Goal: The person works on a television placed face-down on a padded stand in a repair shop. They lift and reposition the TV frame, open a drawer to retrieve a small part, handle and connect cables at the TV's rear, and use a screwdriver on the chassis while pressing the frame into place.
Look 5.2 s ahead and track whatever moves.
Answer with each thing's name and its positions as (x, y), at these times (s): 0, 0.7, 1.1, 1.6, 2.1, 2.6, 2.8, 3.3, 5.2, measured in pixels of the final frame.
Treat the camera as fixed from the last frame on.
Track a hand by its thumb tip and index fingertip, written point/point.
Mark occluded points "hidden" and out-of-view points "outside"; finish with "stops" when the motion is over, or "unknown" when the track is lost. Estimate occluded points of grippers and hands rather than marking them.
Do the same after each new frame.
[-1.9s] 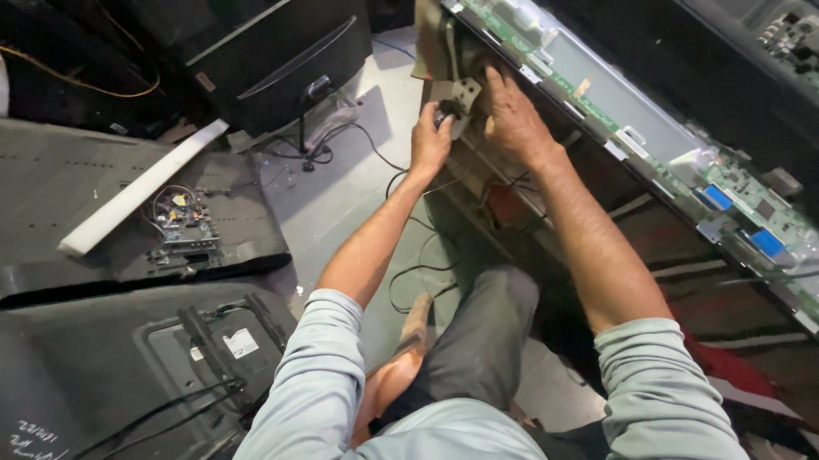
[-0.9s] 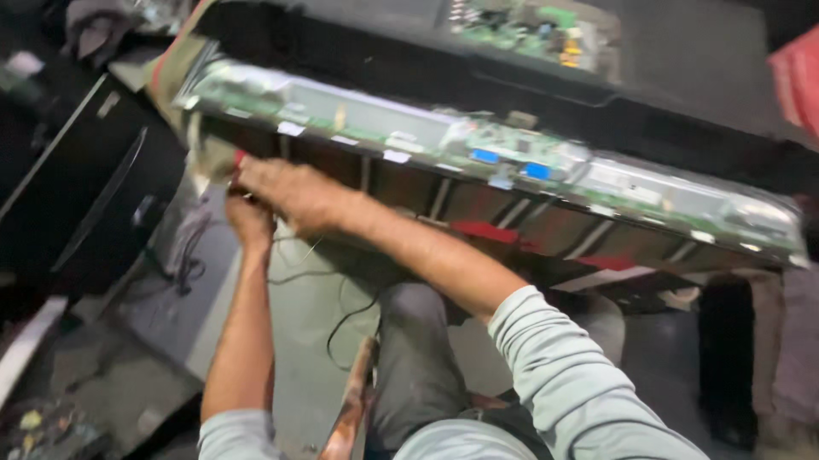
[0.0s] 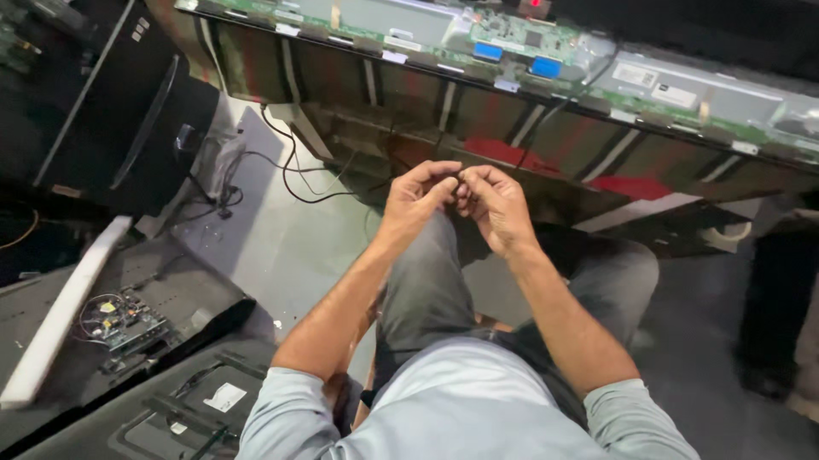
television with black back cover: (550, 26) (550, 26) (550, 26) (550, 26) (550, 26) (550, 26) (550, 26) (550, 26) outside
left hand: (448, 182)/(455, 166) (494, 197)/(497, 195) (495, 201)/(496, 207) (502, 216)/(499, 220) (507, 218)/(511, 226) (503, 217)/(504, 222) (502, 221)/(502, 227) (470, 220)/(467, 229) unknown
right hand: (473, 176)/(466, 179) (509, 198)/(507, 198) (508, 217)/(510, 206) (519, 221)/(518, 216) (527, 221)/(527, 219) (517, 225)/(517, 214) (514, 227)/(512, 219) (609, 103)/(601, 115) outside

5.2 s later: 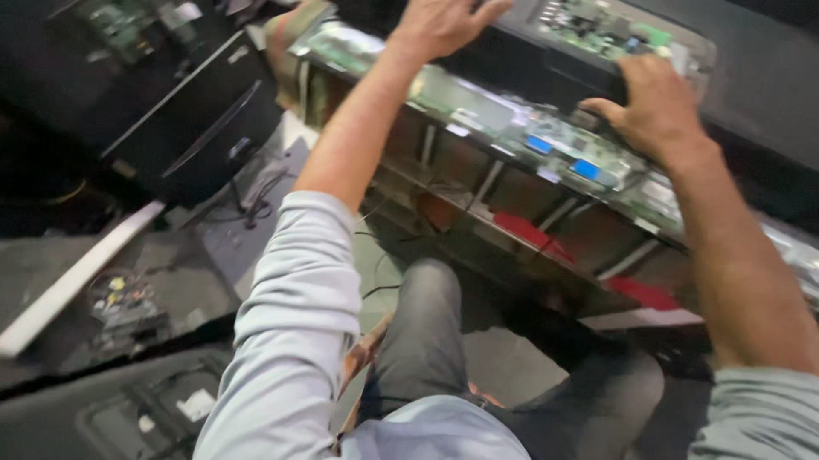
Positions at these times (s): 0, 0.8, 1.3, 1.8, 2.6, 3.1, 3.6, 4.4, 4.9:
television with black back cover: (589, 70) (605, 73) (607, 70) (608, 81) (594, 92) (599, 106) stops
right hand: (586, 111)/(622, 68) (591, 108)/(622, 63) (596, 107)/(638, 69) (587, 140)/(630, 100) (566, 173)/(606, 130) (619, 149)/(641, 122) (667, 140)/(662, 163) (562, 167)/(606, 119) (562, 168)/(596, 124)

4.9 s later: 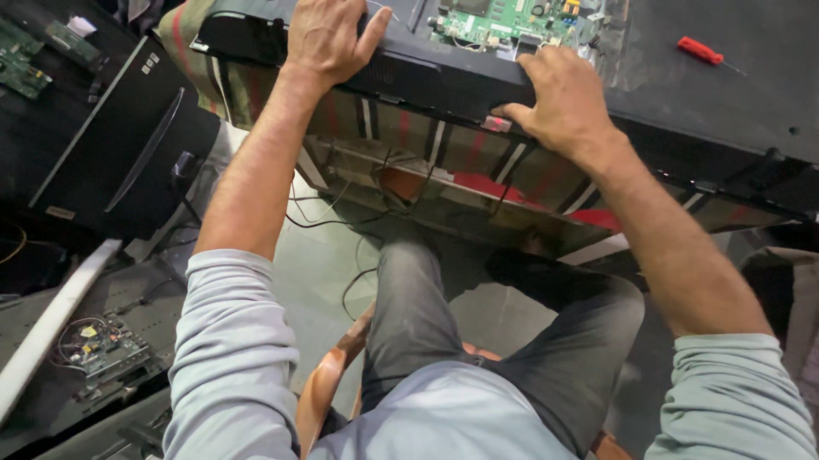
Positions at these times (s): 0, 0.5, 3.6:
television with black back cover: (518, 49) (514, 53) (510, 66)
left hand: (381, 17)/(357, 16) (378, 16)/(359, 18) (362, 26)/(366, 17)

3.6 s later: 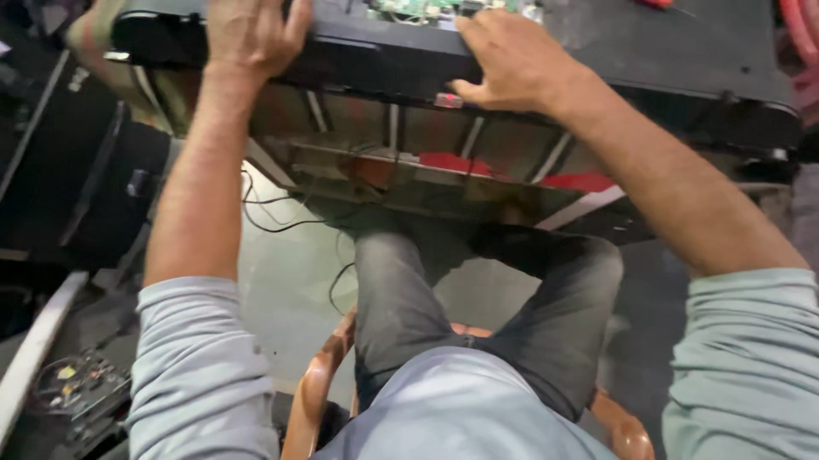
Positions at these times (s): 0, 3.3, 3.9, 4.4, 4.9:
television with black back cover: (454, 36) (457, 15) (456, 15) (455, 20) (453, 24)
left hand: (289, 11)/(292, 1) (296, 5)/outside (287, 9)/outside unknown

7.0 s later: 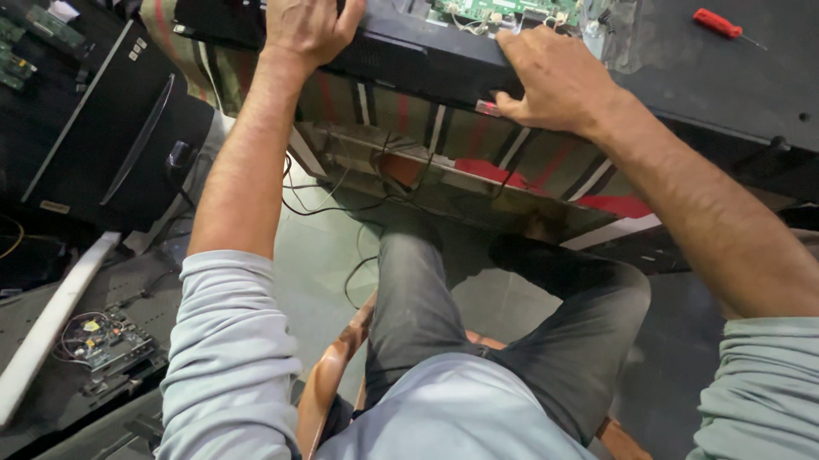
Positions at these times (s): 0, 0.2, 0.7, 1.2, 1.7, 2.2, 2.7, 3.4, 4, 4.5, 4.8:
red-handled screwdriver: (726, 27) (726, 27) (726, 27) (726, 27) (726, 27) (722, 24) (722, 74) (722, 148) (699, 144) (666, 128) (660, 160)
right hand: (499, 99)/(504, 36) (497, 100)/(504, 33) (570, 115)/(607, 52) (580, 121)/(619, 73) (663, 143)/(679, 102) (714, 28)/(743, 2) (784, 34)/(808, 24) (645, 167)/(703, 122) (646, 163)/(685, 121) (650, 133)/(649, 101) (645, 159)/(642, 131)

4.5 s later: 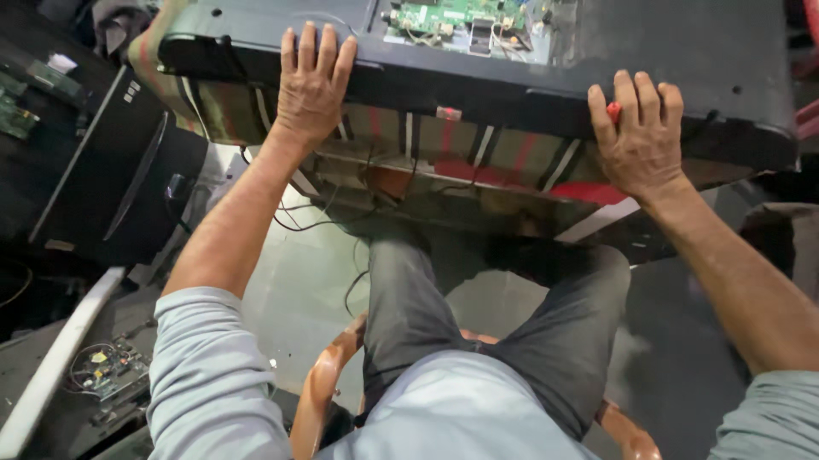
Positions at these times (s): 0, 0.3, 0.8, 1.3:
television with black back cover: (467, 38) (464, 48) stops
red-handled screwdriver: (614, 111) (612, 141) (624, 169) (625, 165)
left hand: (335, 79)/(346, 39) (336, 103)/(342, 58) (335, 120)/(340, 89) (323, 120)/(337, 82)
right hand: (605, 118)/(597, 88) (602, 143)/(593, 116) (613, 165)/(608, 143) (610, 168)/(605, 139)

